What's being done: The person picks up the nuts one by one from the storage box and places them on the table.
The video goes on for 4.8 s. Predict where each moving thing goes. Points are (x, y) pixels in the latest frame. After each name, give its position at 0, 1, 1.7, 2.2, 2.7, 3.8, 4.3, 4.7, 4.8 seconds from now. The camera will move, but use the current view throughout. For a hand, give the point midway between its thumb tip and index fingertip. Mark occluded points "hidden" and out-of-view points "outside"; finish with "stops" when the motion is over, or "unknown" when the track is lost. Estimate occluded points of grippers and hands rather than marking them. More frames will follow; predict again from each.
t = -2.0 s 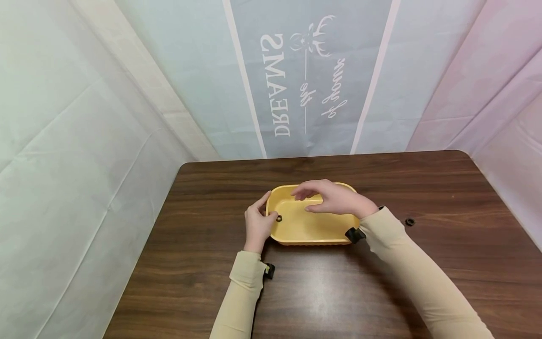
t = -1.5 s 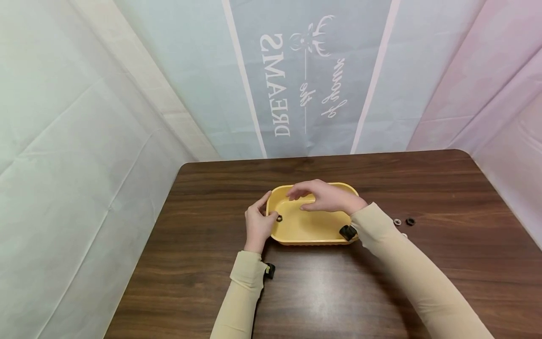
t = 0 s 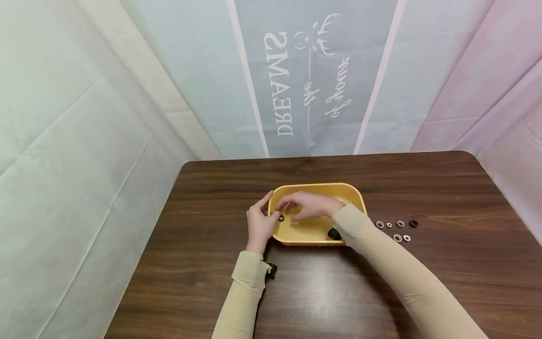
small dark metal nut: (281, 218) (282, 218) (289, 221) (289, 221) (290, 221) (291, 208) (294, 203) (295, 200) (295, 198)
right hand: (288, 217) (286, 219) (289, 222) (289, 223) (289, 220) (291, 207) (293, 201) (294, 197) (294, 196)

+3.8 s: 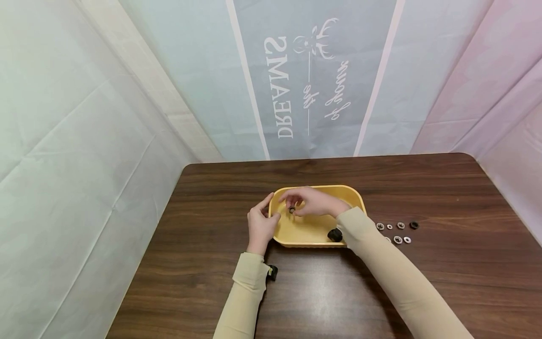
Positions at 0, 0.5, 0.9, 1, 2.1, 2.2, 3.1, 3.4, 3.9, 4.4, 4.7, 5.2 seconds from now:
small dark metal nut: (291, 210) (294, 205) (295, 202) (296, 200) (309, 195) (311, 195) (334, 196) (340, 199) (353, 203) (369, 209) (378, 211) (388, 215)
right hand: (291, 208) (293, 203) (294, 199) (294, 198) (306, 193) (308, 193) (332, 193) (340, 195) (353, 199) (370, 206) (378, 210) (391, 214)

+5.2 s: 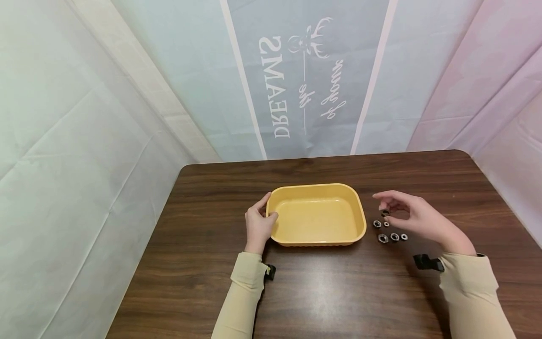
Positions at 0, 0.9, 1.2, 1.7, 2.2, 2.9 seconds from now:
small dark metal nut: (384, 213) (408, 225) (414, 227) (417, 231) (417, 234) (416, 235)
right hand: (387, 211) (410, 221) (416, 224) (420, 227) stops

